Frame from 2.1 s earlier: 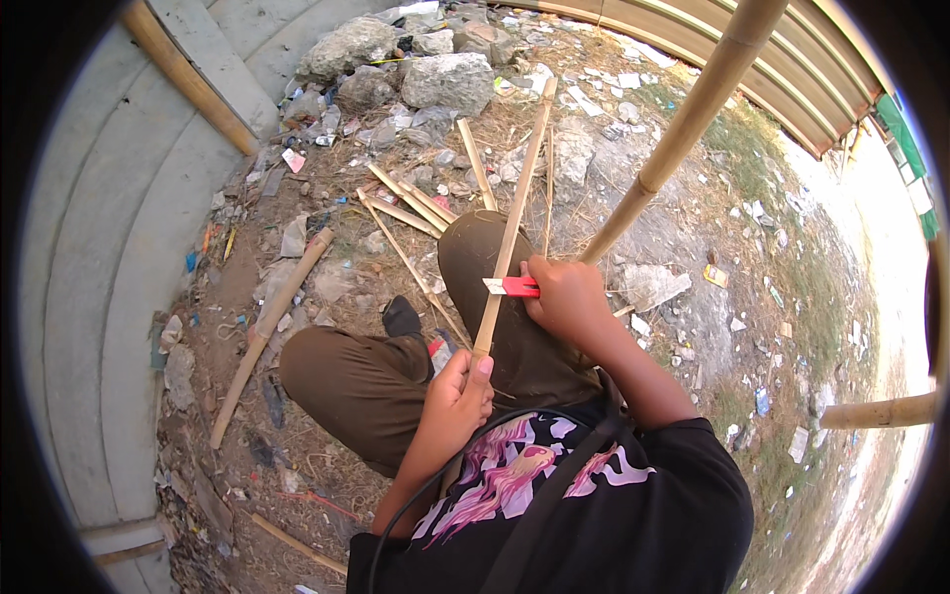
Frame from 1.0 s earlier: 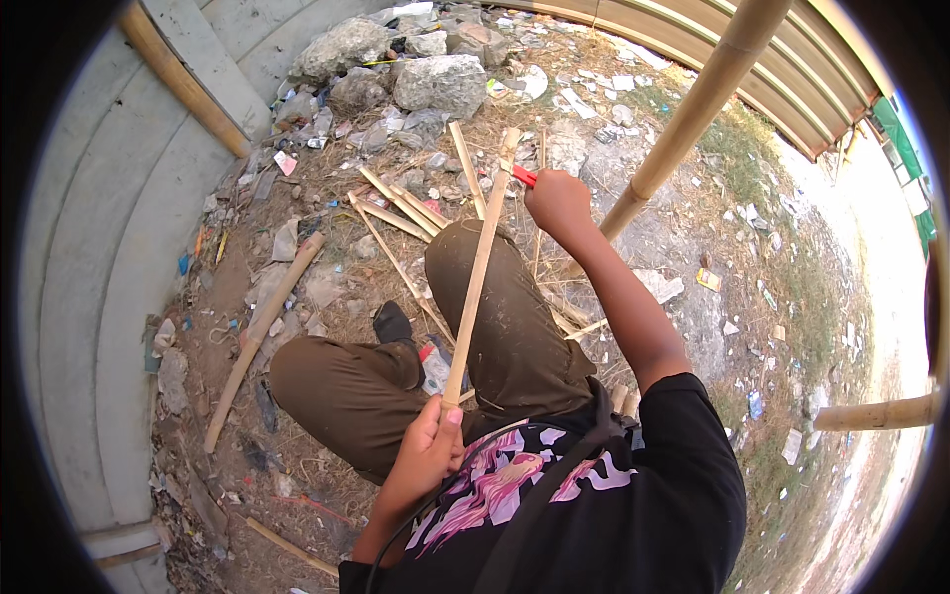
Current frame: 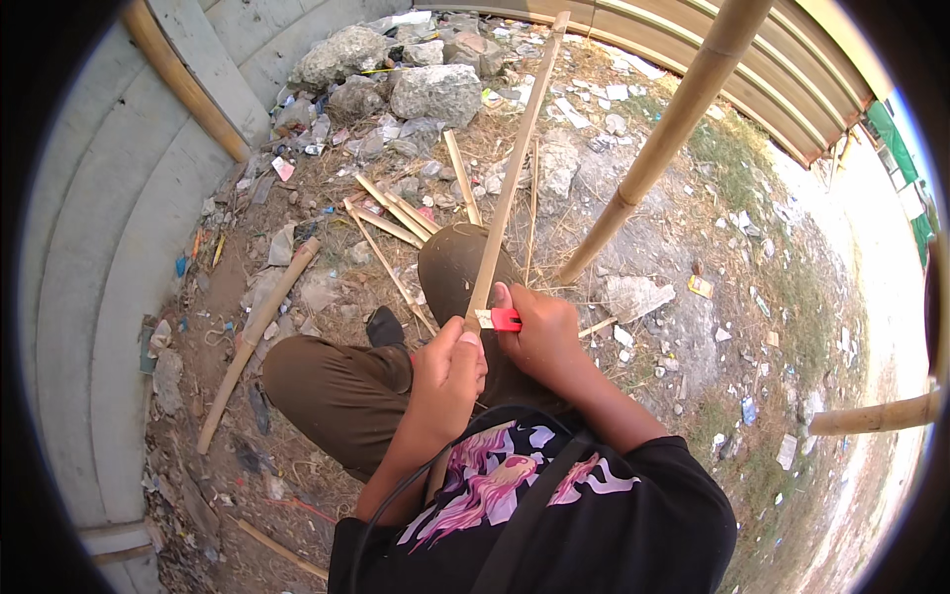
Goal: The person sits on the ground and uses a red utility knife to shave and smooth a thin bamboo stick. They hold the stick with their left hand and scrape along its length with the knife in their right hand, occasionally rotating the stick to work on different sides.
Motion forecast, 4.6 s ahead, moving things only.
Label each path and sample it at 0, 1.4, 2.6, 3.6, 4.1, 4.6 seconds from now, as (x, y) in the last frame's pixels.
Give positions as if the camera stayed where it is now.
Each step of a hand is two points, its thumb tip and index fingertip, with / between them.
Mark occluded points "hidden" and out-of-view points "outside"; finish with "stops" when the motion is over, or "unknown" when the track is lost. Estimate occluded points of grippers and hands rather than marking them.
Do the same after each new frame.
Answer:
thin bamboo stick: (494, 241) (468, 232) (462, 230) (432, 228) (470, 215) (526, 226)
red utility knife: (508, 319) (489, 299) (484, 284) (456, 282) (511, 225) (549, 216)
left hand: (470, 332)/(477, 353) (433, 317)/(460, 340) (446, 322)/(462, 356) (415, 310)/(435, 344) (442, 320)/(458, 353) (482, 334)/(490, 366)
right hand: (500, 291)/(516, 311) (473, 266)/(491, 289) (481, 237)/(491, 260) (448, 236)/(462, 260) (489, 189)/(493, 216) (534, 182)/(537, 211)

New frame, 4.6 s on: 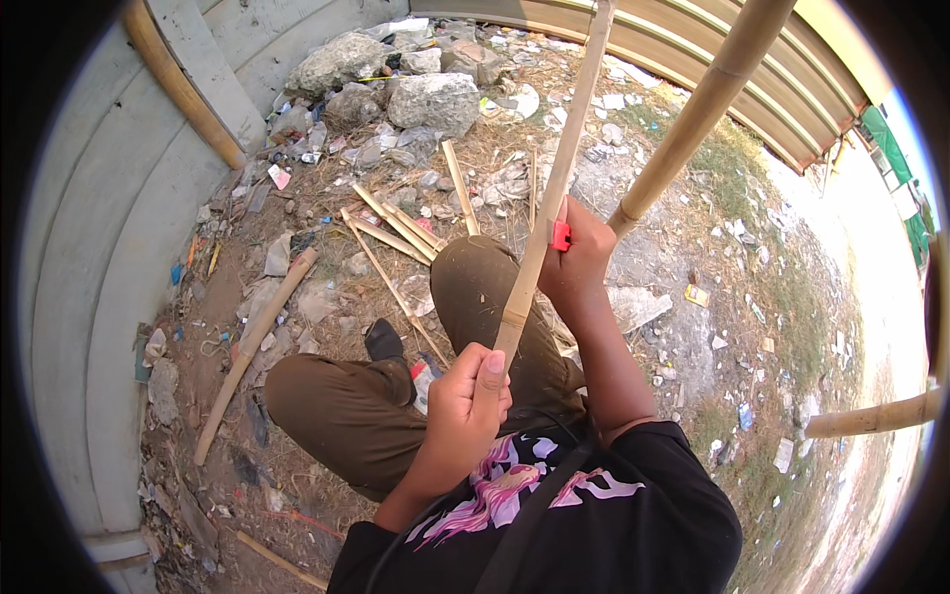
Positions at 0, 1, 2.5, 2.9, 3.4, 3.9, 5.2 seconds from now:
thin bamboo stick: (539, 245) (520, 237) (516, 213) (543, 215) (526, 214) (535, 212) (503, 219)
red utility knife: (561, 235) (516, 339) (527, 247) (580, 141) (546, 222) (578, 123) (530, 188)
left hand: (495, 353)/(502, 384) (480, 343)/(489, 371) (484, 354)/(484, 383) (500, 364)/(495, 392) (492, 357)/(487, 385) (497, 367)/(492, 398) (493, 374)/(487, 384)
right hand: (547, 201)/(549, 230) (499, 289)/(508, 306) (518, 202)/(520, 227) (568, 123)/(566, 144) (540, 187)/(545, 214) (567, 106)/(566, 129) (532, 151)/(542, 183)

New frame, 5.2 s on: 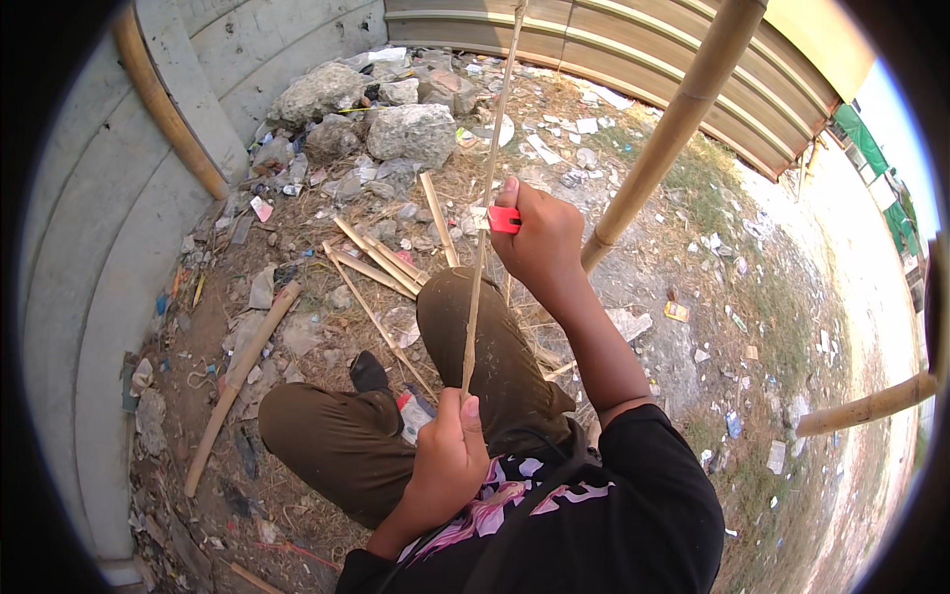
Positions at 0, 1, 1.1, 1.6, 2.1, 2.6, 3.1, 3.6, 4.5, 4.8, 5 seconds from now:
thin bamboo stick: (479, 252) (492, 235) (501, 236) (542, 246) (481, 269) (468, 293) (474, 292) (569, 283) (458, 276) (457, 271) (473, 266)
red utility knife: (505, 221) (523, 109) (536, 76) (621, 131) (511, 306) (492, 335) (493, 335) (575, 170) (482, 336) (479, 295) (501, 230)
left hand: (477, 401)/(472, 411) (479, 402)/(476, 420) (487, 406)/(481, 424) (490, 406)/(490, 420) (458, 365)/(479, 387) (460, 382)/(465, 400) (451, 379)/(462, 425) (495, 406)/(496, 446) (448, 389)/(466, 416) (446, 394)/(460, 425) (455, 399)/(467, 428)
right hand: (505, 185)/(515, 215) (505, 97)/(524, 117) (526, 74)/(538, 94) (598, 118)/(597, 155) (495, 285)/(510, 304) (478, 315)/(498, 335) (484, 299)/(496, 324) (558, 167)/(565, 196) (475, 297)/(487, 319) (473, 251)/(481, 276) (490, 205)/(492, 227)

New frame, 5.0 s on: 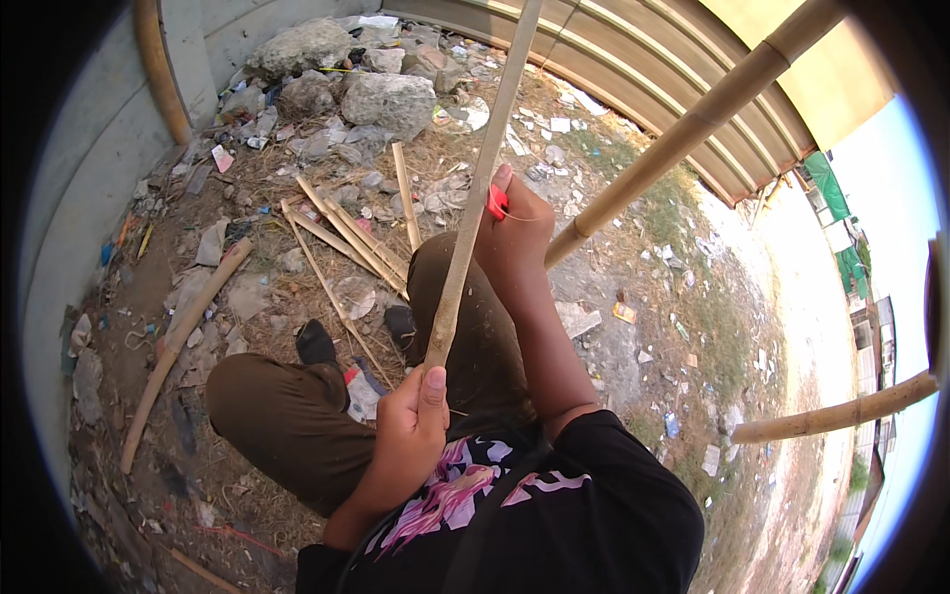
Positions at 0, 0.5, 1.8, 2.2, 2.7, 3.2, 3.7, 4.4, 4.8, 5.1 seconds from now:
thin bamboo stick: (468, 235) (506, 236) (503, 235) (465, 261) (455, 324) (441, 351) (446, 334) (437, 350) (455, 341) (448, 339)
red utility knife: (497, 203) (582, 135) (593, 49) (483, 257) (471, 296) (476, 280) (467, 316) (461, 324) (485, 326) (490, 310)
left hand: (438, 372)/(444, 404) (458, 375)/(456, 413) (455, 383)/(451, 424) (430, 372)/(432, 413) (421, 428)/(420, 465) (396, 478)/(395, 518) (404, 445)/(404, 486) (402, 471)/(405, 514) (409, 466)/(409, 504) (405, 461)/(403, 499)
right hand: (492, 177)/(489, 200) (566, 121)/(567, 142) (584, 42)/(587, 65) (465, 250)/(475, 262) (473, 295)/(477, 300) (478, 288)/(481, 290) (472, 310)/(481, 324) (470, 308)/(476, 325) (477, 316)/(490, 333) (496, 311)/(502, 317)

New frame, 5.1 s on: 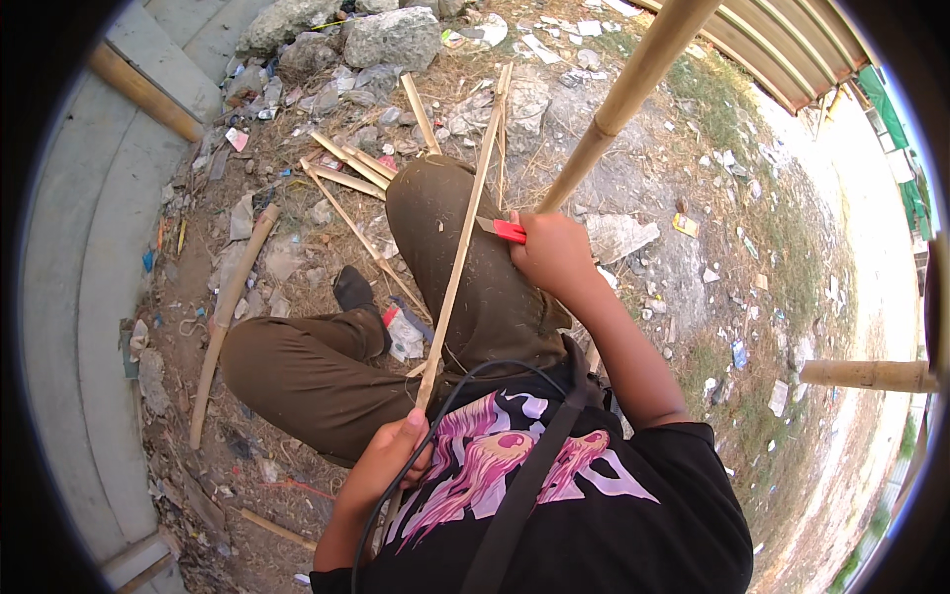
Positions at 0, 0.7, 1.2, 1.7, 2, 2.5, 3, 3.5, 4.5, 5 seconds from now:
thin bamboo stick: (457, 270) (470, 276) (468, 283) (452, 301) (444, 315) (450, 300) (478, 283) (482, 293) (474, 274) (472, 277)
red utility knife: (511, 232) (500, 230) (509, 233) (497, 237) (498, 229) (500, 227) (514, 224) (513, 222) (563, 243) (511, 242)
left hand: (415, 410)/(416, 450) (419, 421)/(418, 461) (411, 426)/(411, 469) (399, 457)/(403, 498) (394, 478)/(399, 518) (415, 447)/(405, 443) (464, 299)/(466, 345) (470, 314)/(473, 357) (440, 342)/(444, 378) (440, 340)/(446, 376)
right hand: (516, 232)/(527, 238) (505, 225)/(522, 237) (513, 225)/(527, 237) (505, 219)/(516, 241) (509, 212)/(518, 236) (508, 221)/(519, 234) (519, 213)/(528, 230) (515, 213)/(526, 233) (577, 214)/(551, 248) (512, 241)/(527, 258)

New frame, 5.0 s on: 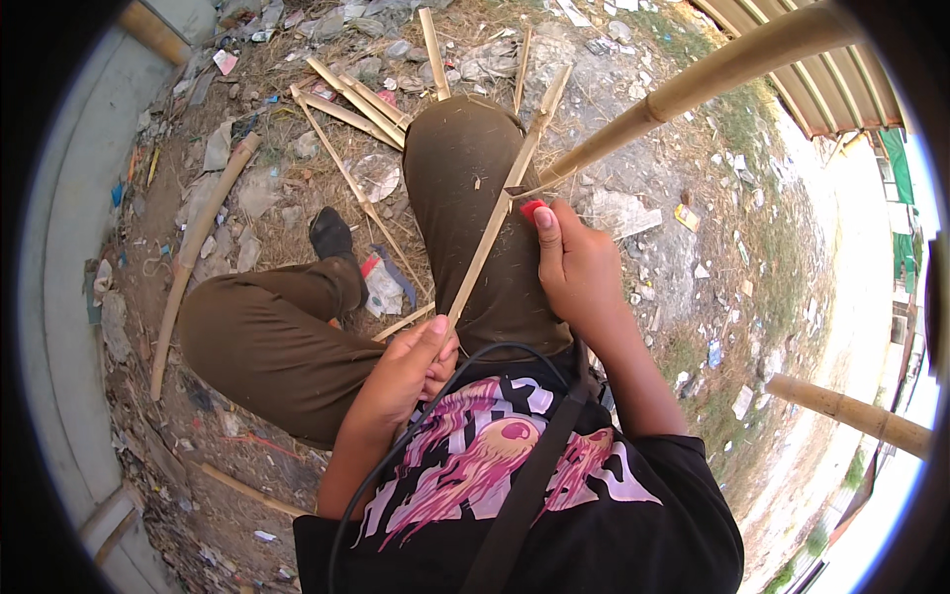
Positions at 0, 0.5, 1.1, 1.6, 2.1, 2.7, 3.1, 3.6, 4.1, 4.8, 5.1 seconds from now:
thin bamboo stick: (484, 247) (496, 243) (496, 245) (499, 219) (530, 218) (506, 210) (498, 207) (491, 207) (458, 220) (458, 228) (479, 230)
red utility knife: (536, 214) (534, 215) (536, 216) (563, 233) (632, 143) (587, 197) (526, 216) (525, 173) (506, 207) (523, 155) (549, 169)
left hand: (439, 315)/(441, 357) (451, 318)/(457, 357) (451, 317)/(458, 356) (439, 329)/(456, 346) (451, 337)/(454, 368) (444, 302)/(450, 336) (435, 305)/(442, 349) (434, 319)/(437, 364) (395, 360)/(403, 404) (386, 372)/(394, 411) (398, 370)/(407, 411)
right hand: (539, 215)/(549, 235) (539, 212)/(539, 235) (539, 217)/(546, 235) (553, 234)/(533, 255) (611, 123)/(580, 113) (553, 187)/(546, 191) (513, 214)/(531, 223) (515, 171)/(519, 189) (505, 186)/(522, 207) (527, 163)/(541, 166) (527, 182)/(552, 171)

